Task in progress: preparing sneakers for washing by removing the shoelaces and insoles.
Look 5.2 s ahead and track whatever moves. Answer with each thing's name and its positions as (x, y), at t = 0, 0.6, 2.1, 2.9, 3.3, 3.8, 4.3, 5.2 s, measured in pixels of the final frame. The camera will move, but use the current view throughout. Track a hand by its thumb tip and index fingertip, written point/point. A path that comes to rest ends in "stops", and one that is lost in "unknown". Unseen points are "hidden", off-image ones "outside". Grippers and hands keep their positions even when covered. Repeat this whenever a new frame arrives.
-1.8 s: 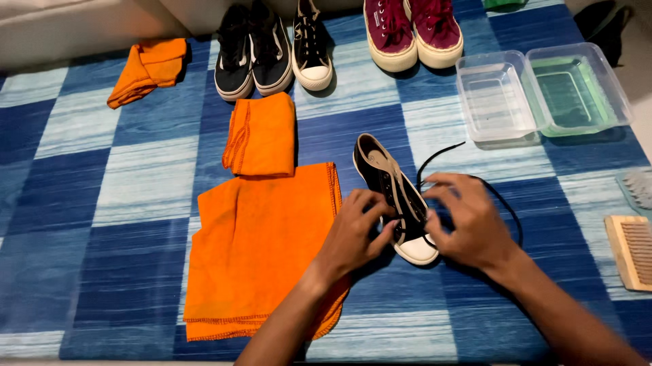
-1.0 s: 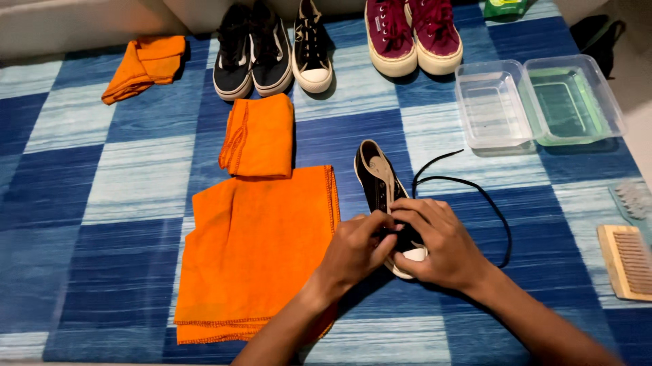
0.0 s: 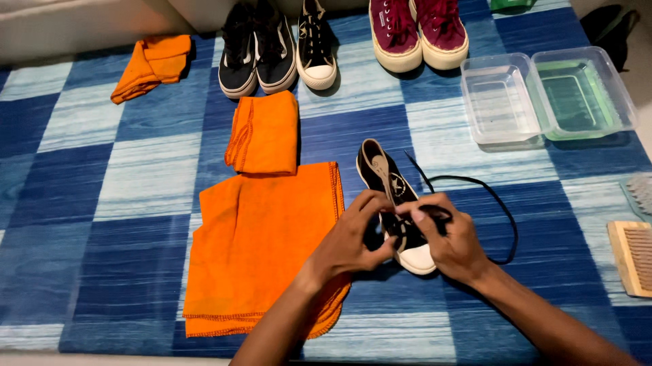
black canvas sneaker with white toe cap: (395, 206) (397, 203) (399, 198) (404, 196) (404, 197) (404, 196) (406, 195) (401, 198)
black shoelace: (464, 191) (466, 192) (456, 209) (450, 238) (433, 239) (425, 236) (425, 231) (431, 238)
left hand: (392, 244)/(397, 211) (402, 229)/(398, 214) (381, 214)/(388, 219) (407, 243)/(405, 226) (396, 246)/(392, 232) (386, 245)/(389, 229) (422, 255)/(400, 207) (426, 249)/(387, 214)
right hand: (413, 215)/(405, 213) (416, 213)/(416, 207) (389, 240)/(395, 208) (442, 240)/(408, 198) (440, 214)/(429, 199) (419, 231)/(426, 225) (422, 218)/(426, 221) (417, 233)/(435, 230)

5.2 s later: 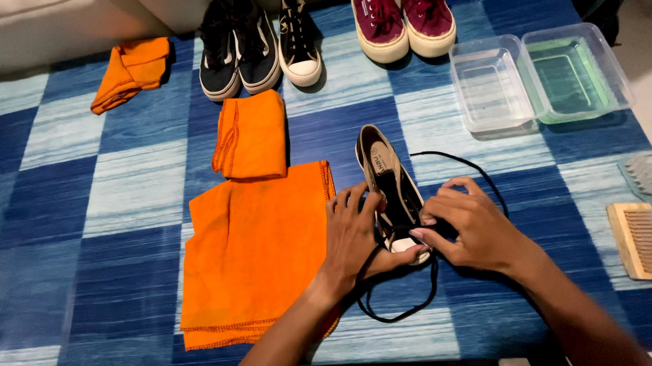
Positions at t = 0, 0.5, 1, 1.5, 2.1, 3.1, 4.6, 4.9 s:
black canvas sneaker with white toe cap: (394, 195) (392, 194) (384, 192) stops
black shoelace: (428, 234) (424, 228) (433, 214) (430, 227) (437, 220) (422, 204) (432, 199) (433, 202)
left hand: (422, 246)/(381, 213) (413, 249)/(371, 214) (409, 249)/(367, 197) (408, 236)/(366, 211) (405, 235)/(366, 210) (401, 237)/(364, 209) (399, 238)/(363, 209) (396, 245)/(363, 208)
right hand: (413, 230)/(431, 225) (419, 225)/(426, 219) (445, 216)/(454, 230) (431, 227)/(399, 223) (425, 217)/(425, 227) (419, 212)/(440, 193) (431, 203)/(428, 215) (409, 223)/(404, 211)

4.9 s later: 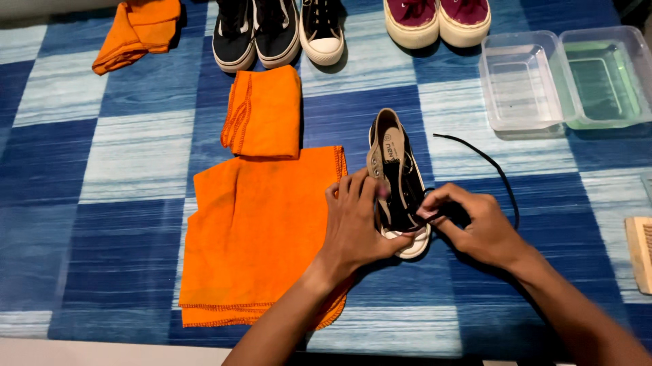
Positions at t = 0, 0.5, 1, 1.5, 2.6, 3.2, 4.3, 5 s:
black shoelace: (453, 198) (452, 204) (454, 206) (482, 190) (393, 202) (366, 191) (343, 206) (383, 202)
left hand: (410, 239)/(381, 199) (414, 239)/(381, 198) (400, 227)/(388, 191) (384, 199)/(390, 203) (377, 217)/(353, 152) (343, 191)/(335, 209) (394, 226)/(390, 216) (361, 186)/(376, 194)
right hand: (425, 218)/(422, 205) (440, 226)/(428, 214) (444, 226)/(450, 181) (413, 230)/(402, 197) (414, 226)/(401, 190) (433, 212)/(425, 178) (430, 214)/(425, 178) (433, 217)/(418, 211)

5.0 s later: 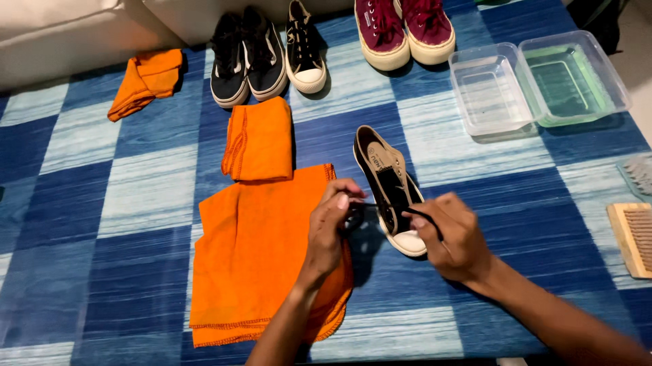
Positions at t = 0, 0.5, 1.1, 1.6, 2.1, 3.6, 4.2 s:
black canvas sneaker with white toe cap: (392, 191) (392, 191) (392, 191) (392, 191) (392, 191) (401, 176) (402, 143)
black shoelace: (367, 211) (364, 237) (384, 247) (409, 212) (412, 219) (405, 119) (428, 99)
left hand: (344, 198)/(360, 204) (345, 198)/(351, 215) (350, 192)/(359, 203) (369, 205)/(377, 211) (402, 234)/(415, 212) (425, 238)/(424, 200) (418, 207)/(416, 164)
right hand: (414, 221)/(401, 216) (362, 275)/(394, 240) (371, 290)/(372, 230) (405, 223)/(402, 199) (393, 230)/(392, 194) (415, 131)/(403, 115) (422, 125)/(407, 92)

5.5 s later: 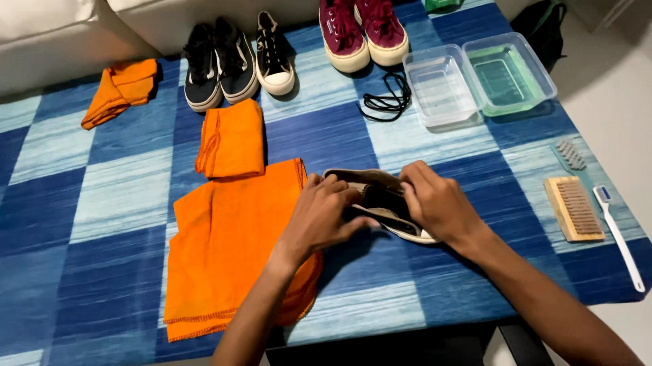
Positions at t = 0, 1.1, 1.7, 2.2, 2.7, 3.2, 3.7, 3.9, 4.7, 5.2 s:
black canvas sneaker with white toe cap: (382, 205) (380, 186) (372, 193) (371, 200) (371, 192) (371, 190) (379, 190) (381, 189) (385, 184) (393, 187)
left hand: (368, 218)/(358, 206) (413, 252)/(428, 238) (404, 270)/(406, 268) (351, 183)/(341, 162) (354, 209)/(337, 200) (360, 220)/(340, 213) (369, 223)/(348, 217) (369, 226)/(350, 219) (365, 223)/(355, 213) (356, 213)/(321, 171)
right hand: (400, 184)/(401, 182) (391, 173)/(399, 178) (390, 174)/(397, 180) (363, 174)/(350, 170) (350, 189)/(363, 157) (350, 193)/(348, 162) (347, 196)/(351, 170) (348, 194)/(351, 176) (348, 189)/(356, 173) (356, 197)/(354, 181)

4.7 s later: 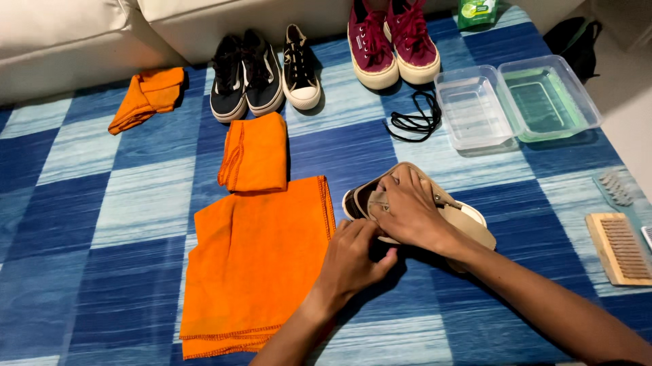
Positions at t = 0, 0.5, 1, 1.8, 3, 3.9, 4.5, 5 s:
beige insole: (380, 203) (379, 208) (374, 210) (391, 201) (374, 203) (365, 210) (370, 212) hidden
left hand: (392, 249)/(382, 238) (382, 238)/(349, 192) (375, 238)/(355, 198) (373, 239)/(353, 204) (377, 237)/(351, 205) (375, 235)/(351, 204) (358, 220)/(353, 198) (351, 196)/(349, 202)
right hand: (373, 210)/(382, 194) (381, 219)/(380, 202) (382, 218)/(376, 201) (392, 212)/(388, 199) (381, 219)/(380, 211) (380, 249)/(364, 220) (388, 267)/(369, 228) (385, 274)/(365, 228)

